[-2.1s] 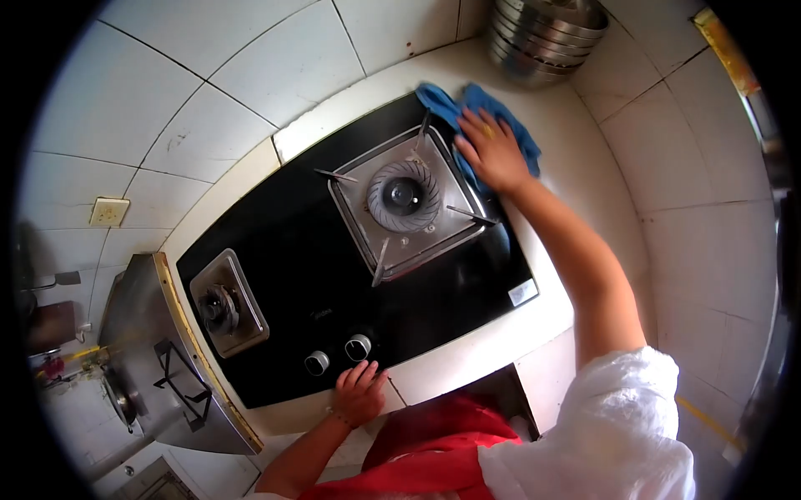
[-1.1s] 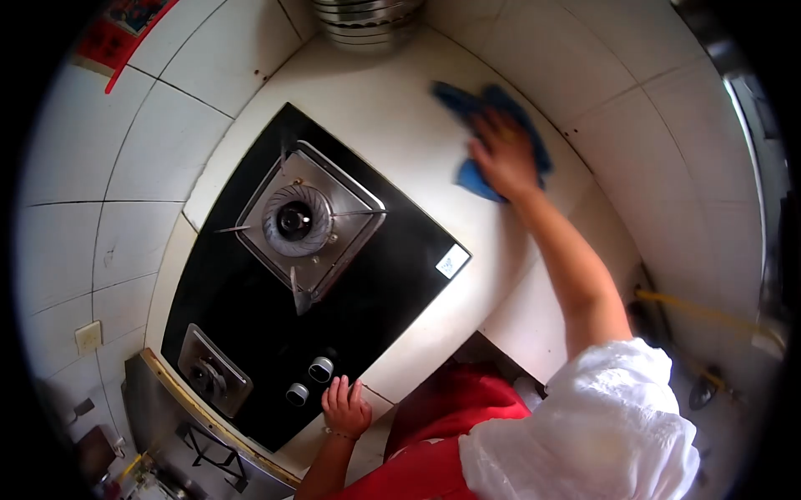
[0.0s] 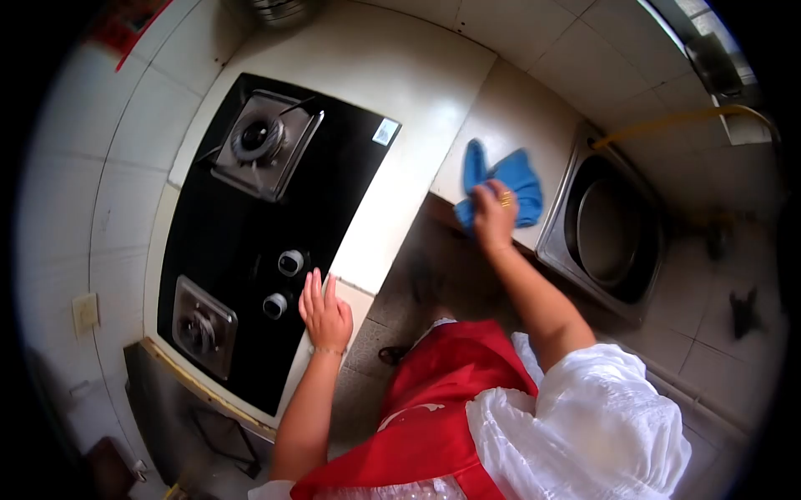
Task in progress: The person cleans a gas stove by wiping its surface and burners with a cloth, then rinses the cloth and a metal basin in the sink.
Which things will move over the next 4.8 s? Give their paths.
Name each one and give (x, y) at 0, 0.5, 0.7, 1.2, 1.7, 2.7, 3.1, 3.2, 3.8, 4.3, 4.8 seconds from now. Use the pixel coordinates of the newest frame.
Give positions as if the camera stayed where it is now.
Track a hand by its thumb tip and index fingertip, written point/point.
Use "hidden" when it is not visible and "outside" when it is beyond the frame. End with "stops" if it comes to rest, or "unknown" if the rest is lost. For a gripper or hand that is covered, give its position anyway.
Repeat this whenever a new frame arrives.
blue cloth: (501, 187) (373, 356) (350, 245) (344, 449) (499, 322) (515, 282) (464, 319) (389, 367) (284, 472) (312, 427) (493, 379)
black square burner grate: (225, 441) (225, 441) (225, 441) (225, 441) (198, 414) (199, 328) stops
left hand: (335, 300)/(330, 275) (326, 438)/(307, 426) (325, 480)/(306, 472) (275, 478)/(262, 478) (221, 445)/(219, 440) (214, 378)/(211, 374) (211, 390)/(200, 385) (232, 416)/(212, 404) (303, 473)/(290, 465) (289, 430)/(292, 409) (502, 379)/(501, 349)
right hand: (479, 200)/(477, 190) (372, 324)/(368, 310) (357, 270)/(355, 255) (325, 441)/(325, 437) (508, 310)/(501, 308) (520, 264)/(512, 262) (458, 300)/(451, 299) (379, 353)/(373, 352) (261, 462)/(258, 443) (454, 482)/(451, 455) (608, 404)/(605, 386)

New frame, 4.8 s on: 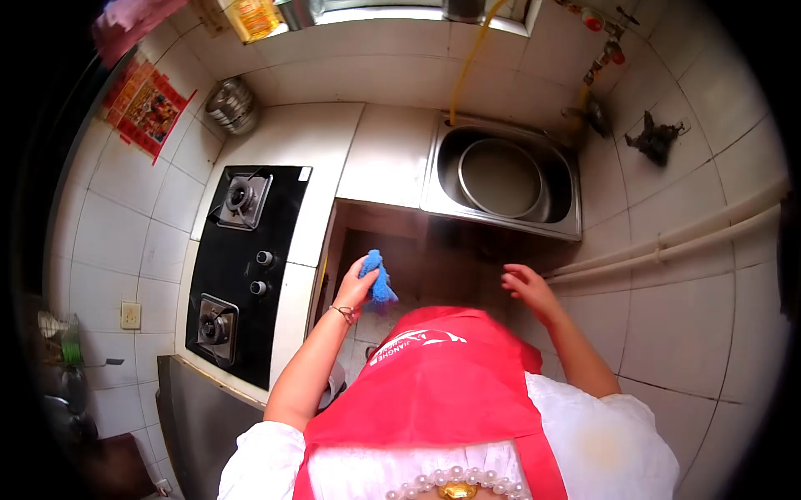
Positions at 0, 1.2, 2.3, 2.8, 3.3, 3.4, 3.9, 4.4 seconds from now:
blue cloth: (377, 278) (416, 140) (387, 215) (352, 211) (348, 233) (340, 242) (369, 236) (373, 226)
round metal basin: (501, 179) (501, 179) (512, 157) (529, 142) (500, 169) (506, 185) (516, 184) (497, 173)
left hand: (378, 272)/(374, 255) (437, 125)/(441, 118) (383, 205)/(391, 189) (339, 203)/(348, 187) (339, 224)/(346, 208) (336, 233)/(342, 217) (363, 223)/(366, 206) (370, 213)/(373, 196)
right hand: (505, 278)/(503, 269) (548, 235)/(546, 239) (536, 151)/(536, 150) (511, 127)/(511, 131) (541, 189)/(541, 189) (540, 205)/(540, 205) (550, 202)/(551, 201) (528, 202)/(529, 200)

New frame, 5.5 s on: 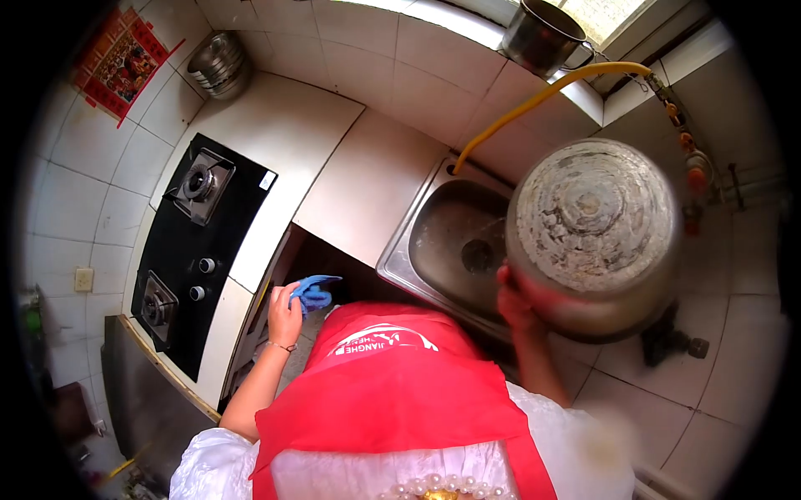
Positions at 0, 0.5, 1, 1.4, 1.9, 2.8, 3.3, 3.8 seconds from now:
blue cloth: (312, 294) (310, 263) (273, 256) (302, 220) (412, 62) (415, 37) (415, 37) hidden
round metal basin: (593, 235) (440, 185) (290, 113) stops
left hand: (293, 298)/(297, 285) (270, 266)/(274, 257) (225, 229)/(232, 220) (229, 193)/(244, 187) outside (271, 373)/(270, 365) (349, 465)/(345, 461) outside/(360, 497)
right hand: (525, 268)/(502, 265) (463, 250)/(463, 237) (312, 148)/(316, 150) (244, 203)/(253, 190) outside (444, 247)/(444, 236) (316, 332)/(312, 322) (231, 448)/(228, 442)

